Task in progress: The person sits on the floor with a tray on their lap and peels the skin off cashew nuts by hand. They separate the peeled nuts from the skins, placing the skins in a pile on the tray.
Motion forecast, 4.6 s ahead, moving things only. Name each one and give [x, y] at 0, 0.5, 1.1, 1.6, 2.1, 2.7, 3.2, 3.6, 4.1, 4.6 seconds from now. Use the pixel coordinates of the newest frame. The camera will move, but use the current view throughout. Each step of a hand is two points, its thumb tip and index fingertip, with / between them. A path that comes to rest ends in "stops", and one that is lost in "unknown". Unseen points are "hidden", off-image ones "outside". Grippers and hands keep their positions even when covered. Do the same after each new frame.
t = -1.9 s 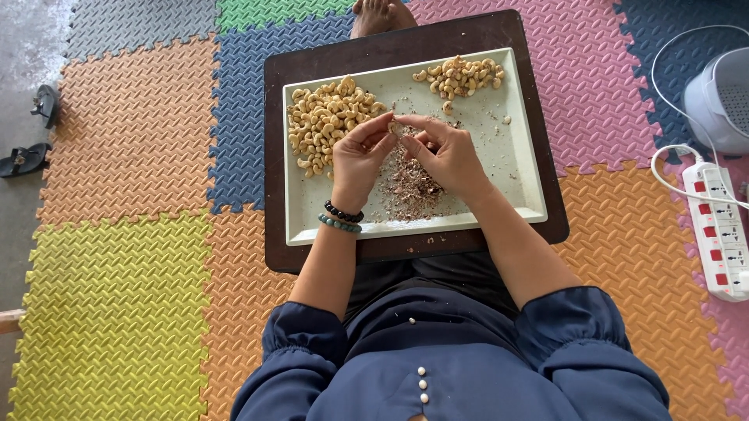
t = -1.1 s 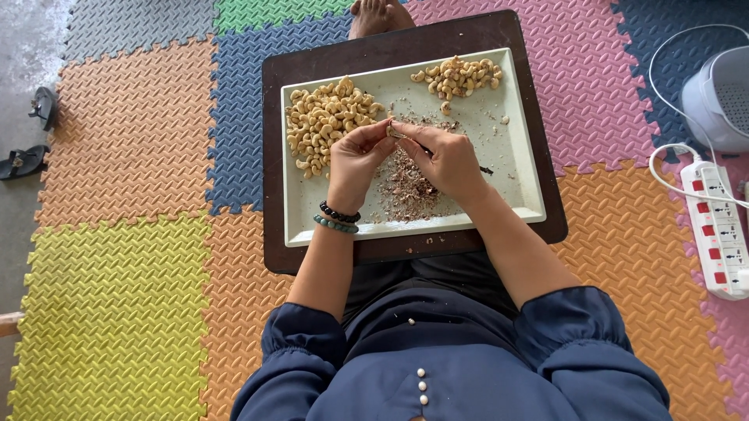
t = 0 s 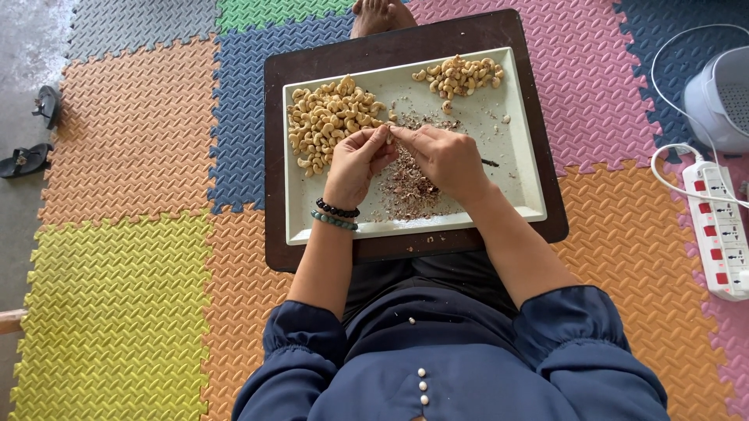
small black-handled peeling knife: [440, 147] [429, 140] [431, 141] [430, 140] [432, 142] [434, 142] [432, 141] [432, 155] [480, 110] [465, 110]
left hand: [384, 127]/[389, 133] [387, 128]/[385, 110] [395, 134]/[390, 113] [395, 132]/[392, 113] [395, 133]/[394, 116] [397, 135]/[387, 114] [396, 134]/[386, 113] [401, 146]/[392, 124] [398, 136]/[398, 116] [368, 122]/[370, 110]
right hand: [402, 140]/[395, 131] [402, 136]/[394, 125] [403, 135]/[396, 119] [402, 130]/[397, 112] [402, 136]/[398, 118] [402, 132]/[395, 119] [405, 135]/[400, 119] [403, 141]/[398, 133] [459, 112]/[445, 78] [444, 118]/[438, 81]

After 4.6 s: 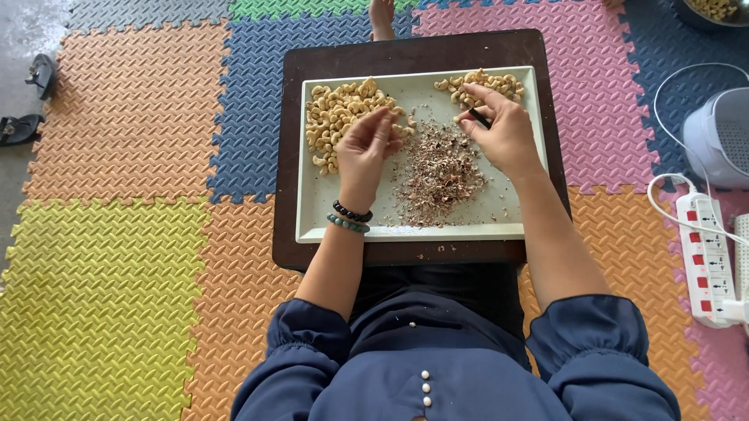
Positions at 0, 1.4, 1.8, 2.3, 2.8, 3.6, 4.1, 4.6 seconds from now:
small black-handled peeling knife: [482, 119] [461, 135] [448, 131] [446, 143] stops
cashew nut: [458, 119] [421, 135] [414, 126] stops
left hand: [385, 122]/[388, 110] [377, 124]/[366, 107] [413, 143]/[414, 123] [406, 134]/[409, 119] stops
right hand: [460, 126]/[457, 88] [429, 135]/[415, 108] [417, 136]/[420, 92] [416, 135]/[412, 118] [413, 139]/[411, 123] [415, 133]/[412, 122] stops

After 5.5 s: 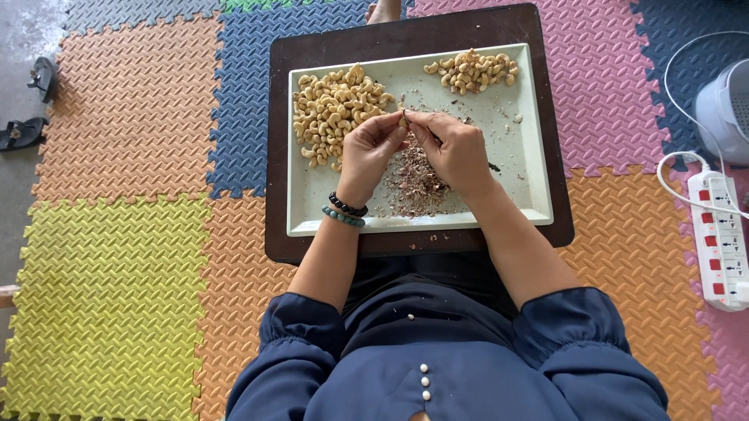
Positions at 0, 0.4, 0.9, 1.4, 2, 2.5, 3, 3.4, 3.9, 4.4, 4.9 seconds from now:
right hand: [410, 121]/[405, 117] [410, 122]/[403, 116] [415, 117]/[409, 113] [406, 127]/[402, 111] [414, 119]/[409, 106] [413, 123]/[408, 113] [410, 125]/[405, 109] [408, 130]/[403, 112] [415, 124]/[407, 112] [412, 127]/[404, 109] [420, 115]/[415, 98]

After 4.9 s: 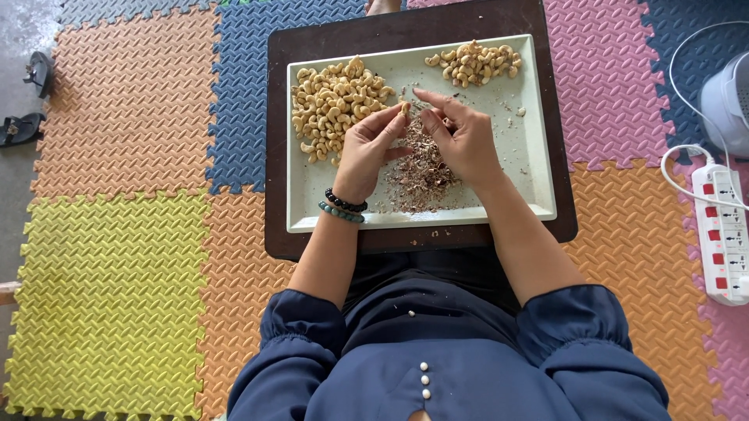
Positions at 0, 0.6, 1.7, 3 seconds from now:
right hand: [420, 108]/[415, 90] [418, 116]/[408, 105] [414, 114]/[409, 108] [415, 113]/[410, 100]

